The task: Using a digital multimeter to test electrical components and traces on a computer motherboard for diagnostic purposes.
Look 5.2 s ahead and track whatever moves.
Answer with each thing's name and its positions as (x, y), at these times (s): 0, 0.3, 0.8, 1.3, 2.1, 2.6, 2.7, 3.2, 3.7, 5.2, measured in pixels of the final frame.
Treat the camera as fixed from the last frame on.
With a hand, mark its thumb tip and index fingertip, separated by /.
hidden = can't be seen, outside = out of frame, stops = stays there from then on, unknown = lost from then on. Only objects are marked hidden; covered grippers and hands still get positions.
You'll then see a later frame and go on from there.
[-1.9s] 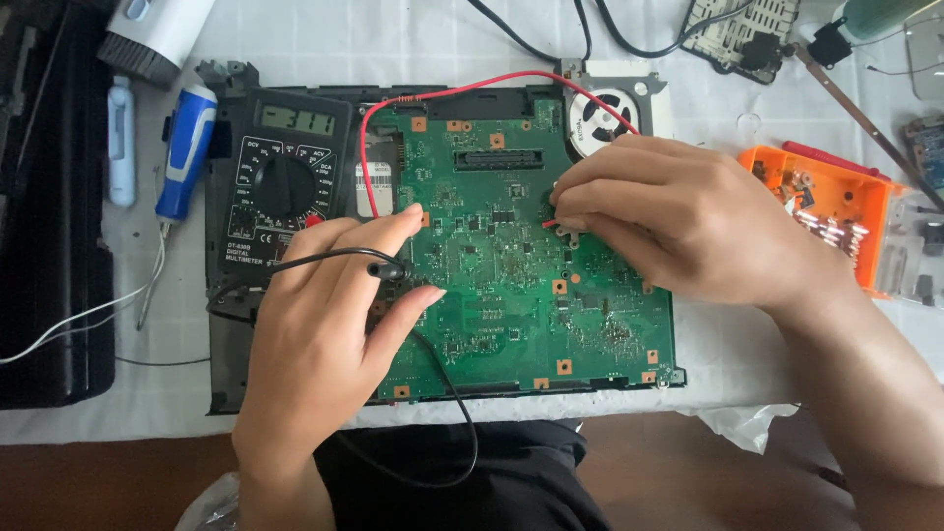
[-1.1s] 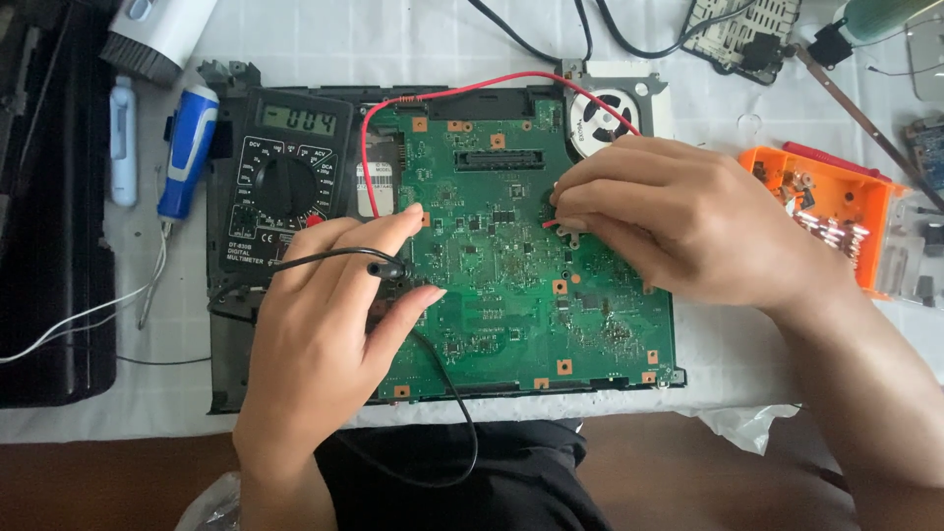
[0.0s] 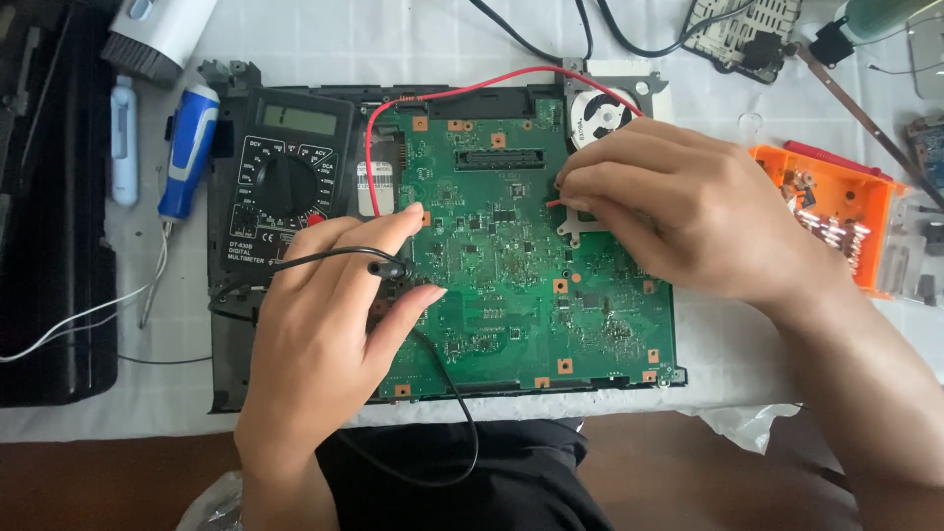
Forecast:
red multimeter probe: (556, 204) (555, 203) (556, 204) (539, 224) (538, 224) (537, 224) (537, 224) (538, 224) (537, 225) (526, 242)
right hand: (587, 190)/(570, 197) (585, 191)/(568, 198) (589, 190)/(568, 197) (562, 218)/(547, 215) (563, 217)/(547, 215) (563, 215)/(548, 216) (565, 216)/(546, 216) (562, 217)/(549, 214) (562, 216)/(548, 216) (549, 236)/(536, 235)

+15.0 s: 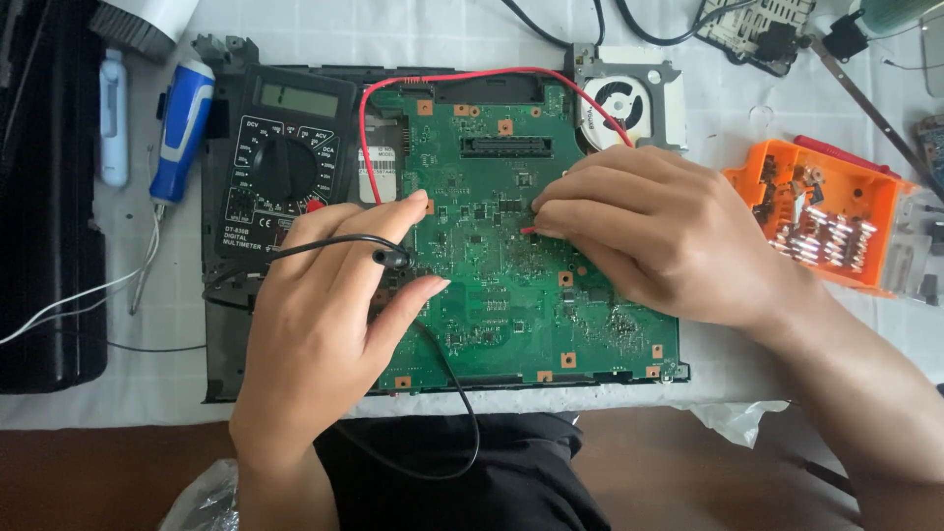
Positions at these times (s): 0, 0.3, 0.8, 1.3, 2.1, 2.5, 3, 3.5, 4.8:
red multimeter probe: (529, 230) (530, 230) (528, 232) (524, 237) (524, 238) (524, 238) (515, 228) (509, 229) (501, 272)
right hand: (560, 225)/(543, 223) (559, 226)/(542, 224) (560, 225)/(540, 222) (555, 226)/(539, 230) (555, 229)/(536, 229) (552, 229)/(537, 229) (540, 223)/(530, 221) (543, 219)/(528, 219) (532, 269)/(514, 262)

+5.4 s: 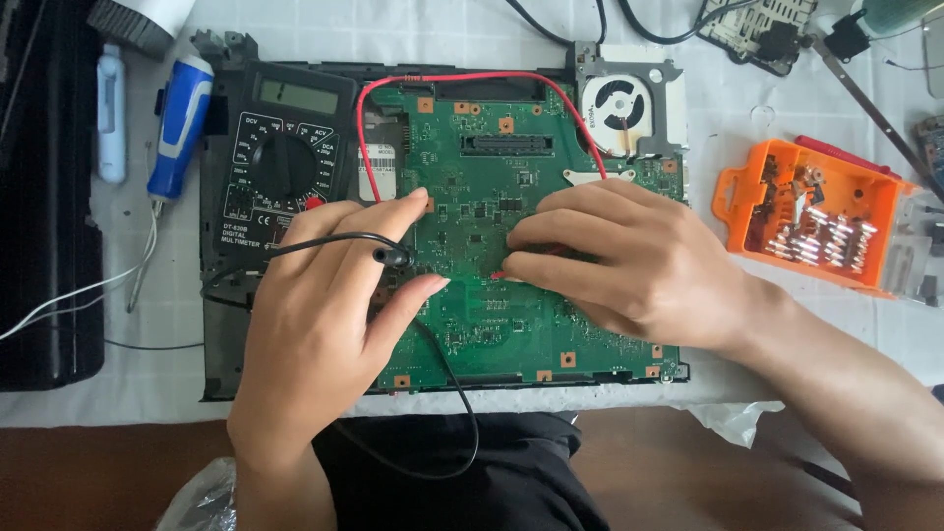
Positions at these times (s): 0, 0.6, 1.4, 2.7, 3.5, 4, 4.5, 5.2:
red multimeter probe: (499, 274) (498, 275) (498, 275) (499, 274) (552, 286) stops
right hand: (532, 274)/(512, 263) (531, 272)/(513, 265) (533, 274)/(512, 263) (531, 272)/(513, 265) (579, 285)/(557, 272) (581, 286)/(558, 269) (585, 282)/(559, 271) (584, 278)/(556, 267)

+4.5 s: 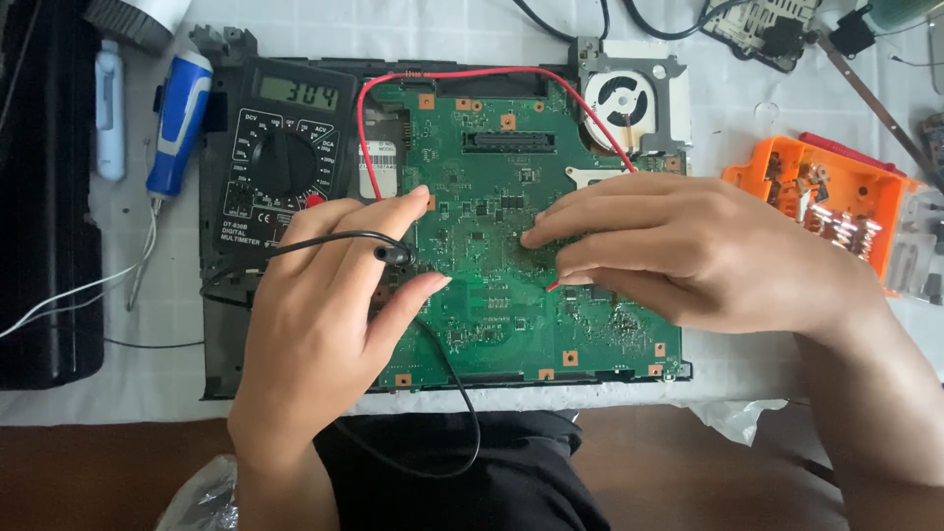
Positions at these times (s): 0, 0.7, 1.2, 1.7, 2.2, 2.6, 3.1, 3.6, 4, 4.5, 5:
right hand: (588, 280)/(562, 270) (587, 277)/(559, 266) (585, 278)/(557, 267) (584, 280)/(557, 265) (586, 280)/(555, 265) (584, 280)/(557, 265) (585, 282)/(557, 267) (588, 289)/(572, 281) stops

